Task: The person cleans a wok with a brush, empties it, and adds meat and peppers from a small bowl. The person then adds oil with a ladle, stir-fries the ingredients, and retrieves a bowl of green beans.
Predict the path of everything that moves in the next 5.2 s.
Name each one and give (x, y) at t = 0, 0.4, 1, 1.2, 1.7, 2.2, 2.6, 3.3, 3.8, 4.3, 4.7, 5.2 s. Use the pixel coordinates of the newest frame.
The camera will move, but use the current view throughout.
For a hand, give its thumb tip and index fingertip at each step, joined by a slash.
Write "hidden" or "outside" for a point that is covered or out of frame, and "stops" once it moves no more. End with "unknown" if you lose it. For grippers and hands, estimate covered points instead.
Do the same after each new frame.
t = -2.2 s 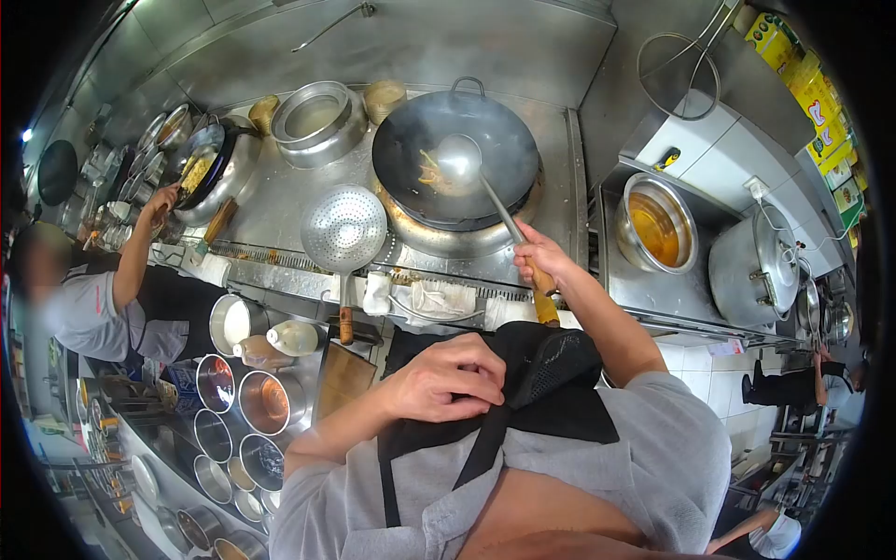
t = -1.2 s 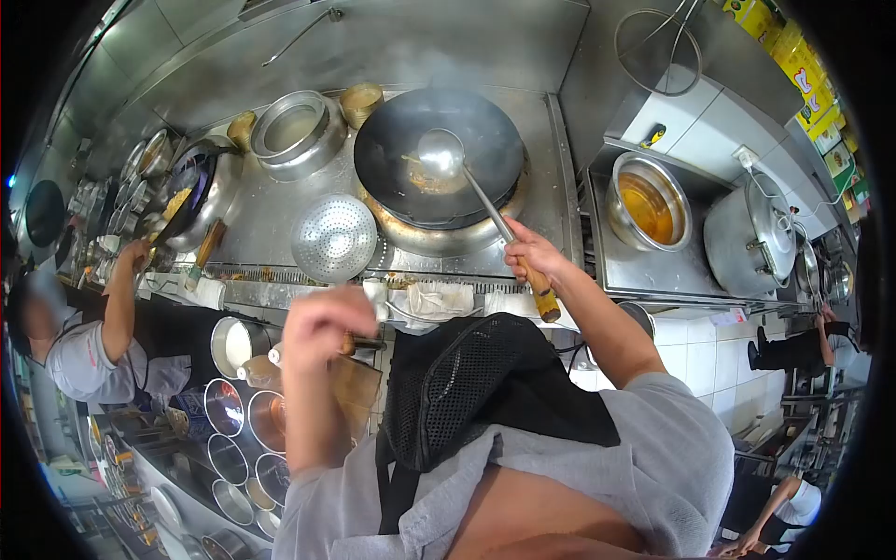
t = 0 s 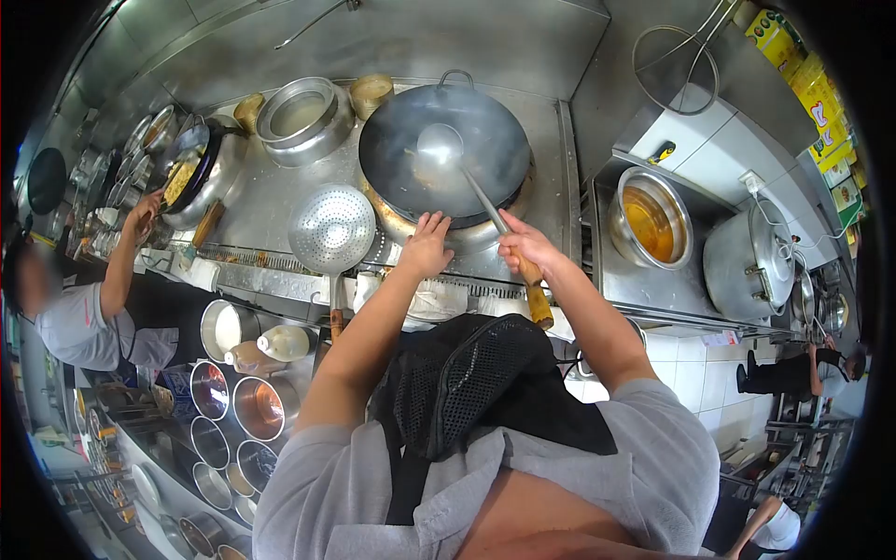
long steel ladle with wooden handle: (479, 192) (476, 181) (465, 191) (476, 188) (496, 192) (495, 180) (478, 178) (506, 196) (470, 192) (519, 173) (469, 216) (461, 196)
right hand: (501, 242)/(502, 209) (489, 223)/(495, 192) (490, 239)/(490, 207) (501, 248)/(501, 214) (513, 253)/(516, 220) (507, 237)/(512, 203) (494, 230)/(498, 198) (524, 256)/(528, 221) (503, 257)/(498, 218) (536, 242)/(537, 198) (522, 295)/(506, 249) (501, 263)/(488, 222)

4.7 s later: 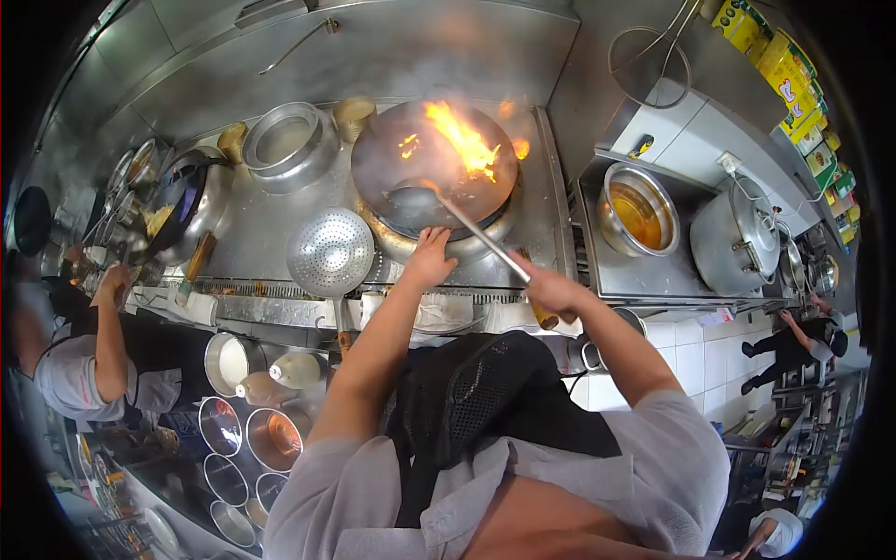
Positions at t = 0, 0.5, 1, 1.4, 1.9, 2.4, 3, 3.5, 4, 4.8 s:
long steel ladle with wooden handle: (472, 225) (458, 208) (490, 228) (499, 197) (502, 189) (499, 218) (503, 199) (482, 203) (482, 183) (468, 202)
right hand: (530, 296)/(510, 254) (504, 269)/(488, 230) (548, 300)/(537, 260) (522, 257)/(524, 221) (531, 250)/(526, 214) (575, 269)/(545, 238) (530, 272)/(526, 233) (504, 259)/(504, 228) (506, 245)/(506, 210) (502, 257)/(496, 225)

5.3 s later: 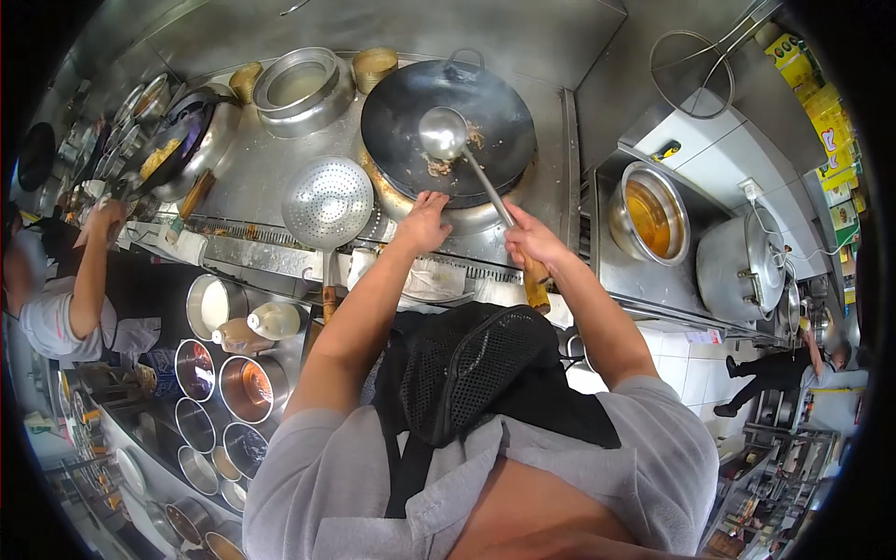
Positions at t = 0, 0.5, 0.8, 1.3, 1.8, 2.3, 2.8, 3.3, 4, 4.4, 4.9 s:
long steel ladle with wooden handle: (483, 179) (492, 181) (490, 183) (500, 144) (500, 160) (510, 160) (514, 159) (521, 168) (513, 176) (496, 167) (479, 179)
right hand: (508, 242)/(505, 207) (529, 257)/(527, 214) (539, 262)/(528, 222) (504, 213)/(517, 178) (509, 221)/(516, 188) (523, 220)/(528, 187) (525, 222)/(529, 187) (538, 235)/(541, 198) (536, 253)/(538, 214) (525, 239)/(524, 202) (507, 241)/(503, 205)

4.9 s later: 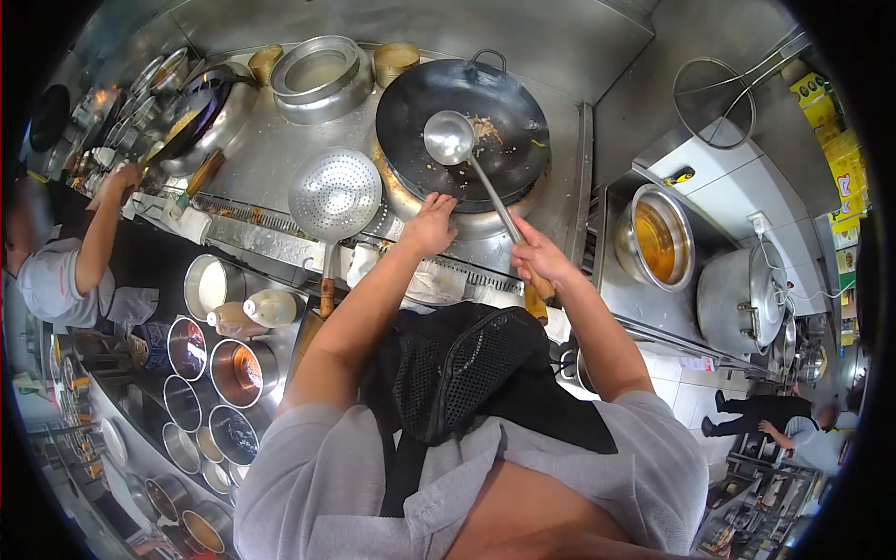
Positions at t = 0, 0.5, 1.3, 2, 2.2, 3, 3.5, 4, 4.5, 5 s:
long steel ladle with wooden handle: (490, 188) (497, 182) (509, 158) (507, 172) (500, 184) (493, 170) (502, 154) (501, 148) (532, 137) (514, 179)
right hand: (512, 252)/(511, 216) (519, 243)/(518, 210) (521, 221)/(527, 185) (523, 240)/(527, 201) (520, 251)/(520, 215) (505, 223)/(509, 191) (506, 224)/(518, 188) (509, 212)/(519, 179) (529, 206)/(544, 169) (550, 262)/(545, 218)

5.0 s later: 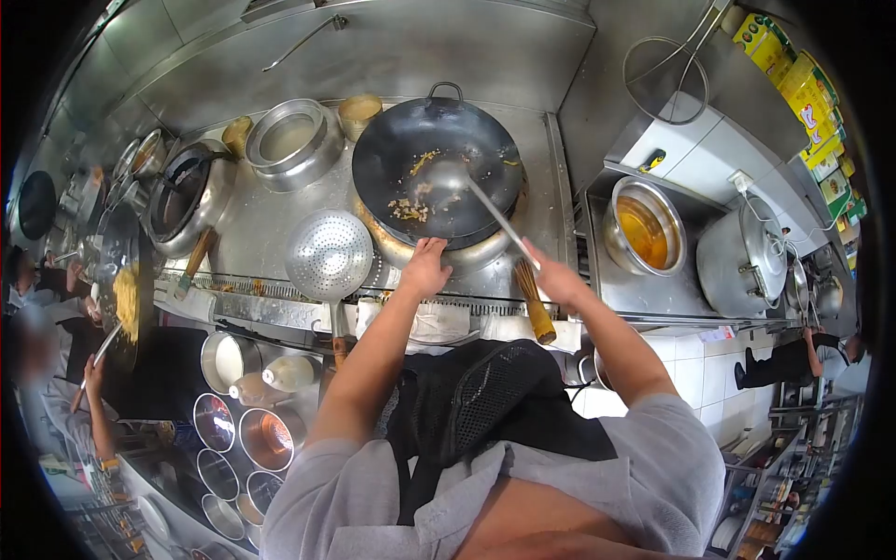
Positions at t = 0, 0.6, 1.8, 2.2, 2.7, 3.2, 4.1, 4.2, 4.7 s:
long steel ladle with wooden handle: (491, 209) (449, 247) (522, 188) (468, 222) (506, 215) (471, 251) (503, 293) (497, 268) (503, 253)
steel bowl of green beans: hidden hidden hidden outside outside outside (297, 539) (296, 461) (303, 272)
left hand: (448, 269)/(444, 241) (437, 273)/(436, 242) (446, 272)/(440, 243) (384, 413)/(377, 402) outside outside outside (308, 495)/(309, 497) (310, 294)/(306, 302)
right hand: (543, 279)/(529, 239) (506, 321)/(490, 276) (561, 258)/(551, 220) (531, 273)/(515, 240) (537, 265)/(525, 233) (504, 301)/(495, 269) (540, 346)/(534, 313) (549, 345)/(543, 309) (562, 333)/(556, 297)

